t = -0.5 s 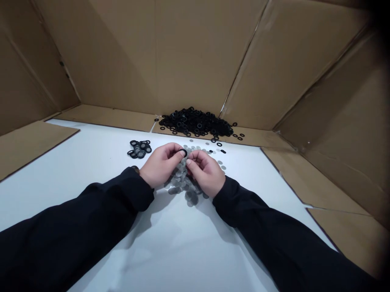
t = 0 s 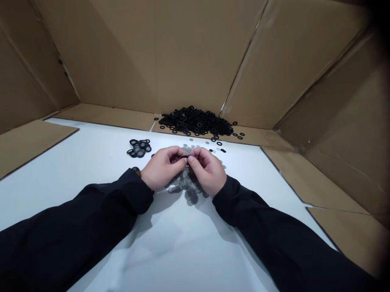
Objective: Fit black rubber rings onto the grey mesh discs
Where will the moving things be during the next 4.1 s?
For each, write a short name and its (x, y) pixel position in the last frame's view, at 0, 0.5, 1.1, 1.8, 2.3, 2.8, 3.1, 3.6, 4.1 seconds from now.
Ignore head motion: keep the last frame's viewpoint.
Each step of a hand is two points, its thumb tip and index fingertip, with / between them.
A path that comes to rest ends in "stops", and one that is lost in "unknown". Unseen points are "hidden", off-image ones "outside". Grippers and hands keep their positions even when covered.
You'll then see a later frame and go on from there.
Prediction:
right hand: (189, 158)/(189, 160) (190, 157)/(190, 160) (190, 159)/(190, 162) (190, 159)/(191, 162) (190, 161)/(191, 163) (189, 161)/(189, 160) (190, 160)/(191, 162) (190, 162)/(190, 162) (188, 166)/(188, 158)

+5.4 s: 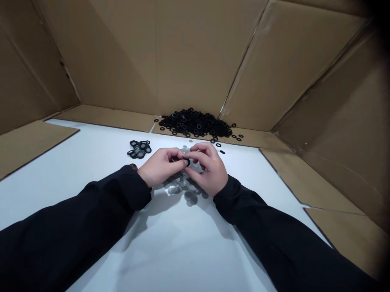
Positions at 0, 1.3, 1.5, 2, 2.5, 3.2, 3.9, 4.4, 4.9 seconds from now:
black rubber ring with mesh disc: (186, 162) (171, 145) (157, 141) hidden hidden hidden hidden hidden hidden
black rubber ring: (218, 145) (218, 145) (218, 145) (215, 145) (217, 149) (182, 155) (172, 160) stops
left hand: (190, 164)/(187, 166) (174, 145)/(172, 144) (157, 140)/(158, 141) (147, 138)/(149, 140) (154, 159)/(157, 158) (169, 151)/(173, 151) (182, 156)/(178, 163) stops
right hand: (188, 166)/(184, 157) (216, 145)/(213, 141) (222, 146)/(219, 144) (220, 148)/(218, 144) (220, 150)/(219, 150) (195, 156)/(193, 151) (188, 168)/(185, 164) (190, 166)/(190, 166) (192, 168)/(191, 171)

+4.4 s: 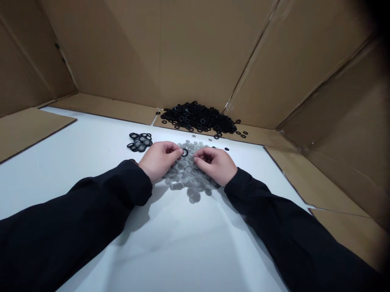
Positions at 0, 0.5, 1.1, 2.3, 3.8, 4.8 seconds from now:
grey mesh disc: hidden (194, 161) (192, 155) (189, 155) (190, 149) (189, 149)
left hand: (186, 151)/(181, 158) (187, 151)/(182, 158) (192, 155)/(188, 160) (190, 162)/(188, 164) (195, 148)/(190, 154) (194, 147)/(189, 153)
right hand: (194, 161)/(194, 161) (196, 162)/(195, 165) (195, 160)/(198, 163) (191, 159)/(192, 161) (192, 151)/(193, 156) (192, 150)/(193, 155)

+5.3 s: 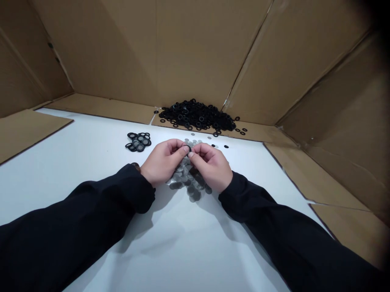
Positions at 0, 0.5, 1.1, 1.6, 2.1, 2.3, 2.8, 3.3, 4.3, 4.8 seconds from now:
black rubber ring: (187, 150) (188, 151) (188, 154) (188, 158) (187, 160) (188, 154) (187, 160) (187, 149) (188, 153) (189, 153)
grey mesh disc: (187, 150) (188, 151) (188, 154) (188, 158) (187, 160) (188, 154) (187, 160) (187, 150) (188, 153) (189, 153)
left hand: (193, 147)/(188, 153) (191, 153)/(187, 155) (191, 156)/(187, 159) (190, 161)/(187, 163) (190, 159)/(188, 163) (192, 154)/(188, 159) (189, 164)/(187, 165) (192, 149)/(188, 155) (192, 154)/(188, 159) (193, 153)/(189, 158)
right hand: (189, 153)/(193, 159) (188, 156)/(191, 160) (188, 160)/(191, 161) (188, 163)/(191, 165) (188, 163)/(193, 166) (189, 158)/(194, 161) (188, 164)/(190, 168) (189, 153)/(191, 156) (192, 154)/(192, 158) (192, 156)/(195, 161)

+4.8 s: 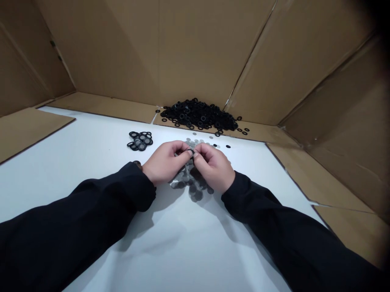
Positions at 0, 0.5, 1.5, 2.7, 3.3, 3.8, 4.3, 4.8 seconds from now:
black rubber ring: (191, 152) (189, 151) (192, 155) (155, 133) hidden hidden hidden hidden
grey mesh disc: (191, 152) (189, 152) (192, 155) (155, 133) hidden hidden hidden hidden
black rubber ring: (218, 134) (218, 134) (218, 134) (218, 134) (217, 134) (190, 153) (185, 154) (187, 155)
left hand: (195, 152)/(191, 157) (194, 152)/(190, 155) (196, 156)/(193, 160) (154, 130)/(157, 129) (165, 135)/(166, 137) (192, 153)/(190, 160) (188, 151)/(185, 159) (191, 153)/(188, 160)
right hand: (193, 155)/(196, 160) (193, 155)/(194, 158) (194, 161)/(191, 153) (220, 136)/(217, 130) (219, 136)/(217, 138) (197, 159)/(194, 158) (199, 160)/(198, 161) (198, 154)/(198, 158)

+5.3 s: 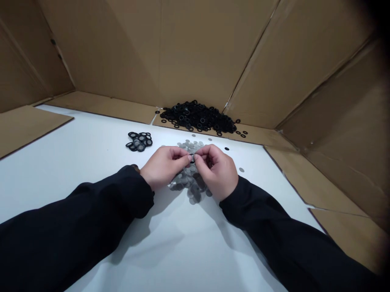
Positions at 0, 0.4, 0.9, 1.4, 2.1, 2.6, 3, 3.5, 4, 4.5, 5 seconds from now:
left hand: (194, 158)/(193, 164) (194, 161)/(191, 164) (193, 162)/(191, 164) (193, 153)/(190, 158) (191, 166)/(189, 170) (192, 156)/(190, 162) (192, 160)/(189, 165) (190, 153)/(188, 161) (191, 158)/(190, 162) (193, 156)/(190, 161) (192, 153)/(189, 160)
right hand: (196, 159)/(197, 159) (193, 159)/(192, 157) (194, 159)/(195, 163) (194, 155)/(194, 160) (192, 165)/(195, 171) (192, 158)/(194, 165) (193, 157)/(193, 162) (192, 155)/(193, 164) (194, 158)/(195, 163) stops

